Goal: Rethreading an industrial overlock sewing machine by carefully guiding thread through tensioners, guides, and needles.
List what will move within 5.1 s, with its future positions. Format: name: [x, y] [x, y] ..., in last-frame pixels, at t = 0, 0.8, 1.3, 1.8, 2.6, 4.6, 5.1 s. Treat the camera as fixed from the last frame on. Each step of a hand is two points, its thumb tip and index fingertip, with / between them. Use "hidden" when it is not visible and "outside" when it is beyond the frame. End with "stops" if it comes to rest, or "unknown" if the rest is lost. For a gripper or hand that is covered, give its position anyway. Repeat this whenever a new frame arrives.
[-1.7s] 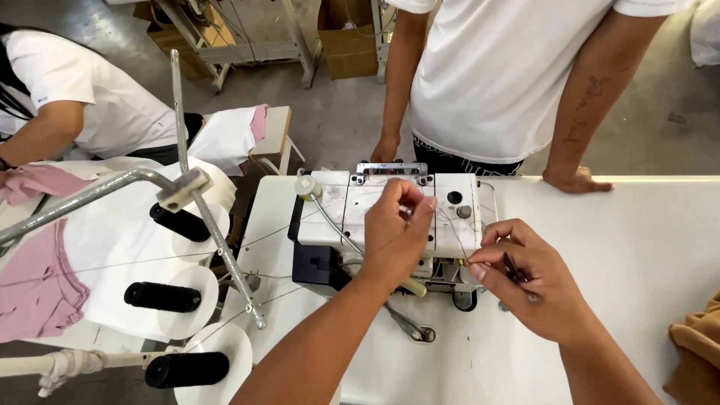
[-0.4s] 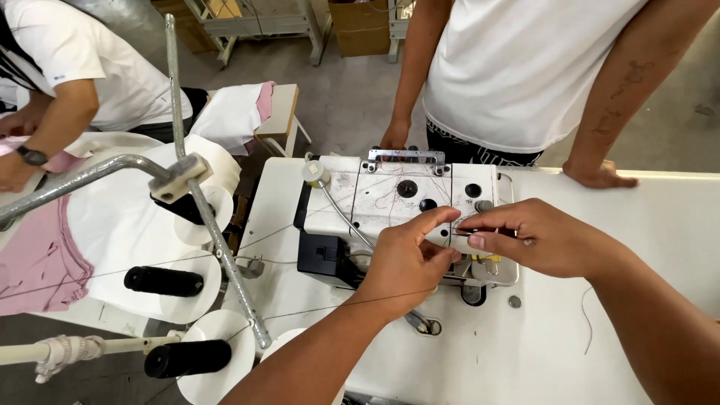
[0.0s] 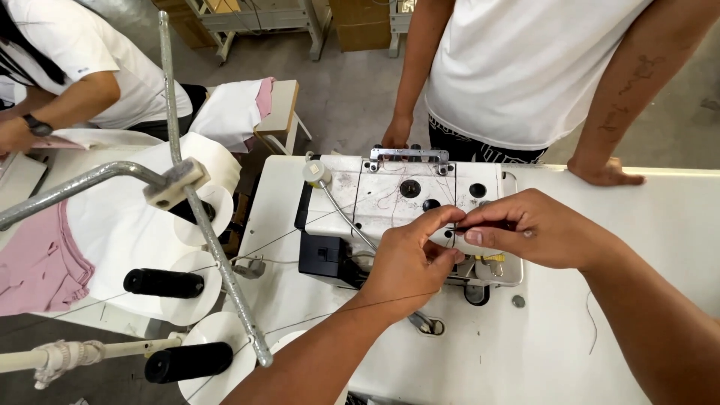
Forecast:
thread snips: [486, 228] [480, 227] [509, 281] hidden hidden hidden hidden
left hand: [453, 252]/[467, 223] [455, 250]/[463, 219] [445, 246]/[441, 194] [265, 319]/[283, 301] [149, 296]/[156, 286] [146, 282]/[156, 284] [167, 299]/[156, 261]
right hand: [470, 236]/[457, 245] [467, 235]/[464, 244] [478, 288]/[486, 294] unknown

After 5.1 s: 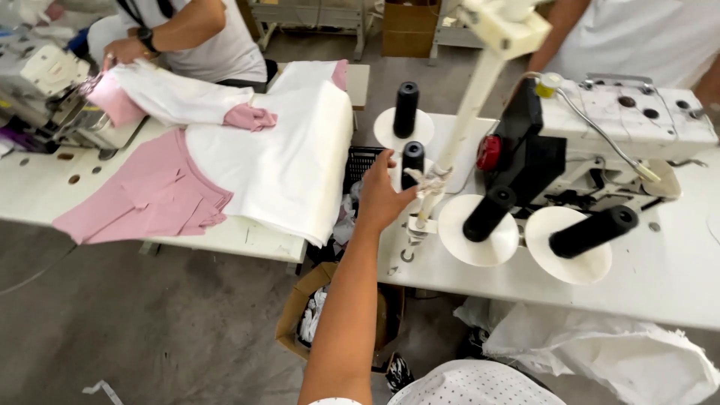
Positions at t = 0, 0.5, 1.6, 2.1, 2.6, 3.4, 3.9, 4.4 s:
black thread cone: [412, 165] [335, 176] [353, 281] [334, 282] [348, 285] [335, 283] [352, 290] [380, 323]
thread snips: hidden hidden [495, 301] [478, 302] [465, 294] [465, 283] [472, 288] [456, 298]
left hand: [414, 187]/[394, 157] [351, 182]/[325, 157] [367, 291]/[344, 265] [343, 287]/[321, 269] [358, 287]/[335, 258] [352, 268]/[335, 256] [365, 293]/[335, 272] [410, 332]/[359, 307]

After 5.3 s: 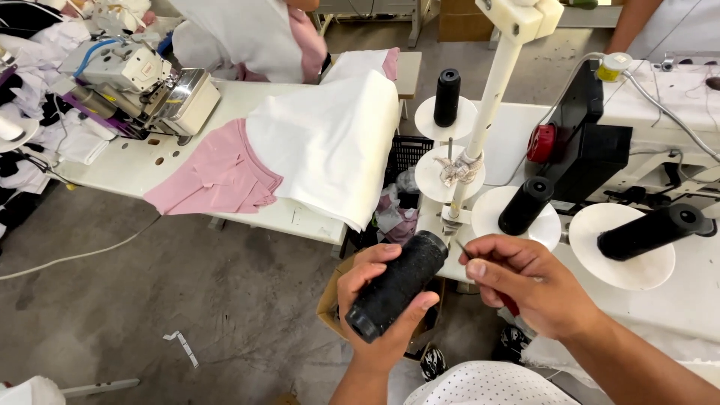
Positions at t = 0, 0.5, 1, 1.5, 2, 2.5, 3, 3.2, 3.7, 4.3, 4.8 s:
black thread cone: [396, 286] [412, 285] [416, 287] [408, 253] [422, 244] [428, 236] [332, 182] [365, 127] [449, 145] stops
thread snips: [486, 273] [503, 276] [484, 288] [484, 262] [520, 246] [512, 251] [393, 229] [396, 226] [432, 227] [405, 207] [436, 172]
left hand: [427, 296]/[385, 271] [445, 306]/[402, 263] [450, 319]/[414, 271] [434, 261]/[404, 246] [438, 239]/[417, 231] [442, 231]/[425, 217] [342, 177]/[330, 170] [377, 129]/[369, 121] [460, 157]/[460, 130] [384, 171]/[416, 161] [400, 103]/[407, 109]
right hand: [473, 265]/[461, 264] [461, 281]/[442, 260] [442, 287]/[430, 278] [459, 252]/[461, 264] [496, 247]/[497, 263] [476, 251]/[465, 228] [377, 213]/[377, 220] [384, 208]/[382, 215] [419, 212]/[417, 220] [396, 187]/[393, 193] [434, 146]/[433, 152]

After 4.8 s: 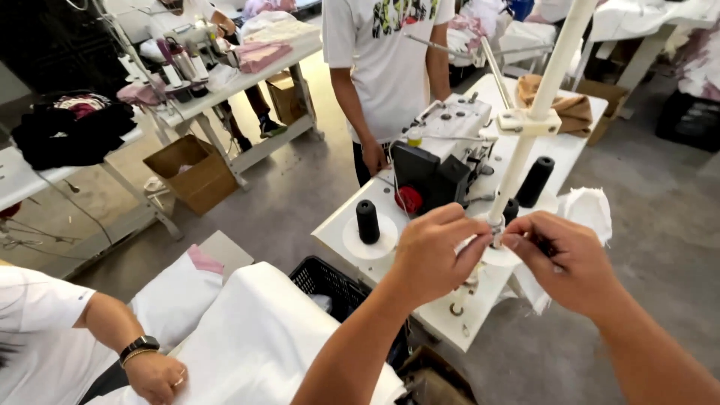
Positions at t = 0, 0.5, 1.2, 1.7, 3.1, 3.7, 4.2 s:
thread snips: [542, 245] [589, 127] [558, 78] outside [504, 21] [619, 156] [668, 259]
left hand: [488, 232]/[489, 232] outside outside outside [464, 20]/[474, 35] [439, 137]/[440, 147] [429, 76]/[430, 92]
right hand: [511, 237]/[510, 242] [572, 112]/[553, 123] [525, 76]/[511, 88] outside [458, 31]/[476, 52] [593, 124]/[572, 118] [630, 257]/[608, 254]

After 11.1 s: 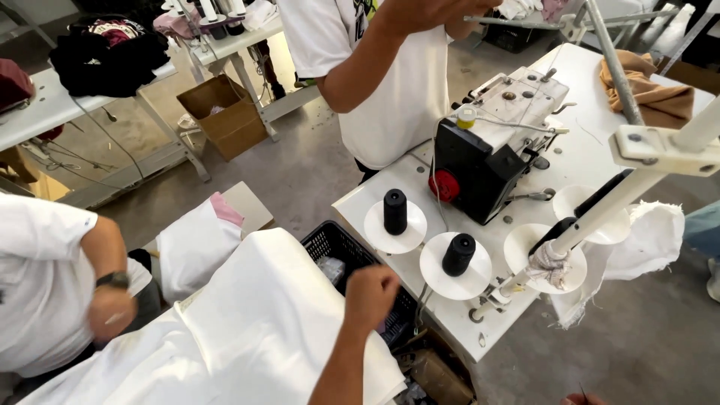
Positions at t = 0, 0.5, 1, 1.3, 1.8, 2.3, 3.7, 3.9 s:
thread snips: hidden outside outside outside outside [547, 399] [518, 335] [534, 330]
left hand: [395, 278]/[393, 291] [398, 250]/[380, 234] [395, 229]/[375, 189] [417, 222]/[395, 182] [392, 204]/[398, 208] [397, 225]/[399, 233] [470, 320]/[472, 319] [465, 318]/[470, 317]

